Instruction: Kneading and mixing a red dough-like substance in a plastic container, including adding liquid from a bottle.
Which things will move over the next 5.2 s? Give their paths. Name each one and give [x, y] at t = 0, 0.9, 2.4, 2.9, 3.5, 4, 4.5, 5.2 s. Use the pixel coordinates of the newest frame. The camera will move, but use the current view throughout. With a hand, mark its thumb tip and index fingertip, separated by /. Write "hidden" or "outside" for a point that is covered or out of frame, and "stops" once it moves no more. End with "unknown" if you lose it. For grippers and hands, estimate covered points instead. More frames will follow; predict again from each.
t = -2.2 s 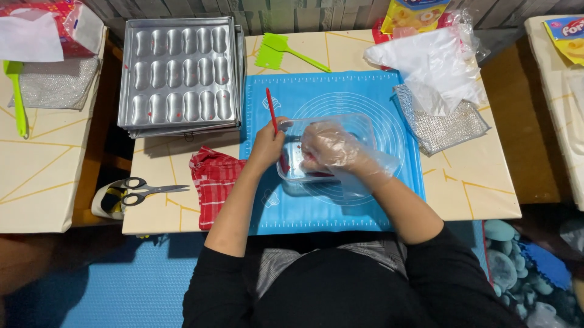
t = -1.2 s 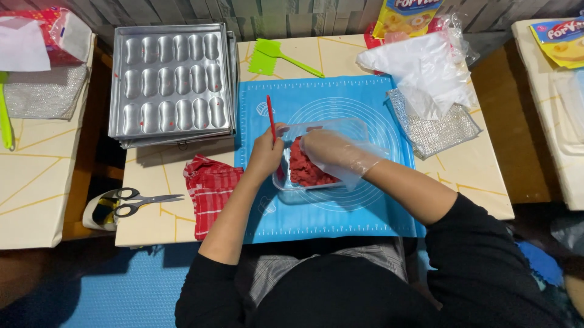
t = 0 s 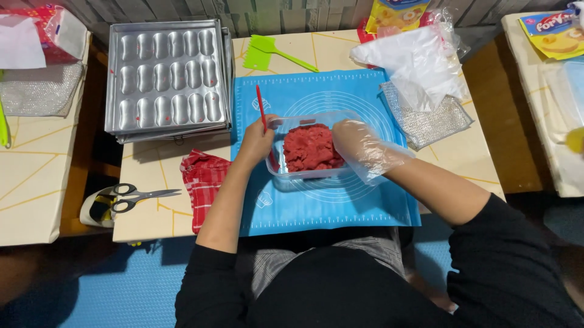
red dough: [311, 149] [301, 154] [318, 148] [288, 156] [295, 150] [290, 150] [301, 147] [301, 147]
clear plastic container: [315, 150] [309, 153] [305, 151] [301, 149] [302, 148] [303, 147] [309, 149] [309, 149]
red spatula: [265, 125] [259, 124] [255, 126] [255, 127] [253, 123] [254, 122] [263, 125] [263, 125]
left hand: [268, 133]/[278, 118] [264, 131]/[273, 120] [259, 134]/[268, 123] [261, 135]/[269, 124] [259, 130]/[269, 120] [261, 129]/[269, 120] [252, 132]/[237, 114] [342, 177]/[336, 166]
right hand: [343, 130]/[345, 135] [308, 140]/[311, 139] [340, 156]/[339, 153] [287, 162]/[286, 164] [319, 157]/[314, 151] [296, 154]/[296, 146] [374, 85]/[333, 98] [392, 92]/[346, 77]

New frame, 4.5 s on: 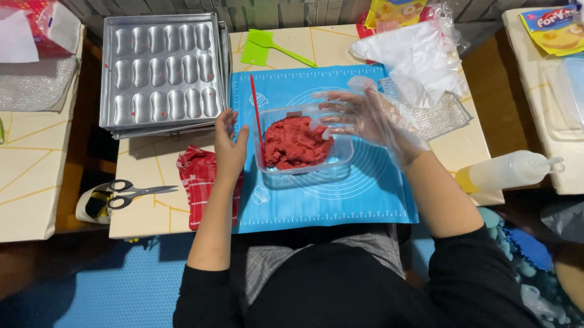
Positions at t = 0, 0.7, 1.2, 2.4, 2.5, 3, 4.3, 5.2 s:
left hand: [246, 126]/[231, 108] [337, 173]/[331, 162] [379, 188]/[376, 184] [260, 117]/[263, 108] [259, 117]/[263, 108] [259, 116]/[262, 108] [262, 118]/[265, 109] [267, 116]/[268, 106]
right hand: [370, 80]/[329, 92] [388, 86]/[342, 71] [389, 90]/[357, 71] [290, 127]/[286, 124] [295, 138]/[291, 132] [341, 68]/[304, 91] [358, 145]/[349, 116] [474, 170]/[554, 170]

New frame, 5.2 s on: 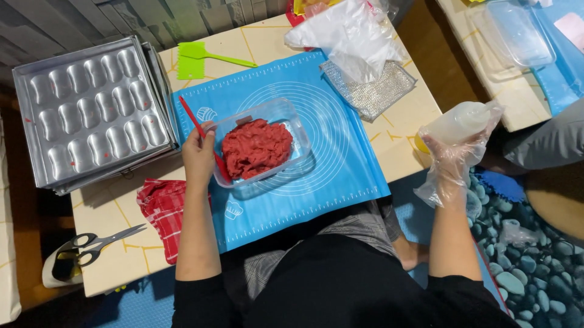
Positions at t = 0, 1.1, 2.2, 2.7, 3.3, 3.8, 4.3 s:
squeeze bottle of yellow liquid: [454, 127] [320, 112] [294, 107] [293, 106] [289, 111] stops
red spatula: [202, 135] [173, 116] stops
left hand: [211, 133]/[210, 122] [286, 129]/[279, 108] [242, 130]/[241, 127] [242, 130]/[240, 128] [240, 123]/[239, 119] [237, 119]/[236, 114] [237, 120]/[236, 115]
right hand: [423, 135]/[489, 119] [305, 136]/[323, 95] [299, 105]/[288, 89] [299, 90]/[287, 84] [292, 131]/[296, 92] [290, 133]/[295, 95] [280, 132]/[293, 105]

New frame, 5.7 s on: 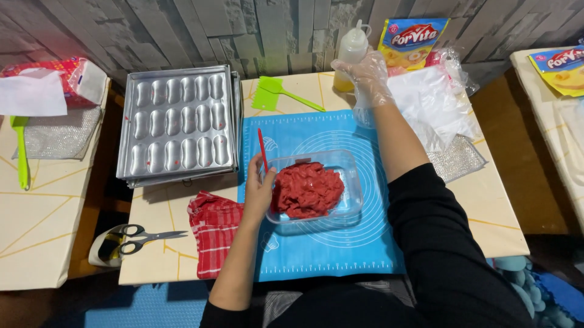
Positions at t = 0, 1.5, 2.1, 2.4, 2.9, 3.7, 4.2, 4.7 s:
red dough: [308, 190] [304, 202] [297, 199] [295, 200] [295, 205] [307, 201] [301, 203] [303, 195]
clear plastic container: [315, 189] [314, 202] [312, 198] [312, 199] [313, 201] [314, 205] [314, 204] [310, 200]
squeeze bottle of yellow liquid: [350, 59] [342, 86] stops
left hand: [273, 171]/[263, 153] [268, 167]/[272, 159] [270, 168]/[274, 158] [269, 167]/[274, 158] [268, 168]/[271, 158] [275, 169]/[277, 155] [275, 170]/[277, 158] [268, 170]/[270, 158]
right hand: [336, 66]/[354, 43] [301, 202]/[305, 200] [305, 204]/[295, 196] [296, 201]/[292, 192] [279, 225]/[288, 208] [329, 210]/[328, 207] [295, 213]/[297, 210] [319, 190]/[317, 186]

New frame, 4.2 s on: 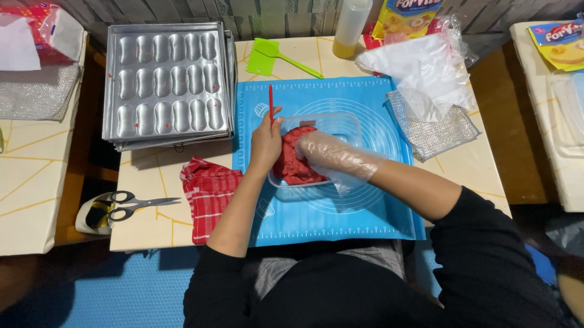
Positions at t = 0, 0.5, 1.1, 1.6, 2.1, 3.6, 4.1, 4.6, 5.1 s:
red dough: [299, 159] [302, 151] [299, 154] [303, 164] [306, 165] [301, 170] [316, 159] [311, 152] [297, 154]
red spatula: [272, 120] [263, 119] [264, 121] [266, 123] [268, 125] [263, 128] [267, 129] [268, 125] [263, 124]
right hand: [297, 163]/[298, 161] [320, 141]/[318, 138] [290, 122]/[296, 128] [291, 158]/[297, 144] [325, 170]/[324, 166] [270, 167]/[285, 164] [324, 170]/[331, 168] [318, 160]/[319, 157] [300, 150]/[302, 144]

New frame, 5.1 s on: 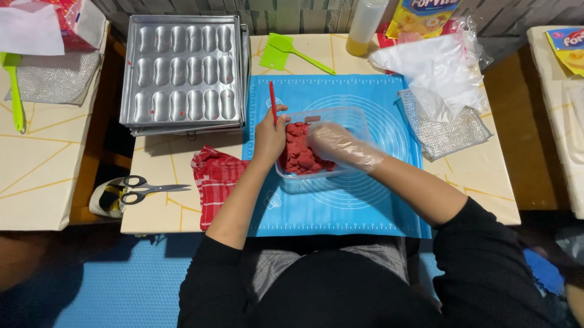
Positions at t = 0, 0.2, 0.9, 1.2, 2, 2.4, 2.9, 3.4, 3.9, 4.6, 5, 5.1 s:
red dough: [306, 150] [308, 151] [303, 162] [305, 165] [328, 157] [318, 158] [300, 155] [305, 158] [318, 145] [308, 145] [306, 149] [305, 151]
left hand: [282, 118]/[288, 109] [280, 119]/[286, 110] [279, 118]/[285, 109] [279, 118]/[283, 109] [280, 120]/[286, 111] [281, 120]/[286, 111] [281, 117]/[288, 109] [282, 115]/[289, 106] [282, 112]/[289, 103] [288, 108]/[296, 99] stops
right hand: [310, 147]/[312, 140] [317, 143]/[321, 131] [270, 152]/[292, 155] [280, 168]/[291, 149] [343, 166]/[343, 157] [339, 169]/[337, 159] [298, 152]/[299, 149] [288, 148]/[288, 145] [317, 157]/[327, 151] [300, 152]/[297, 147] [291, 135]/[298, 132] [288, 136]/[297, 135]

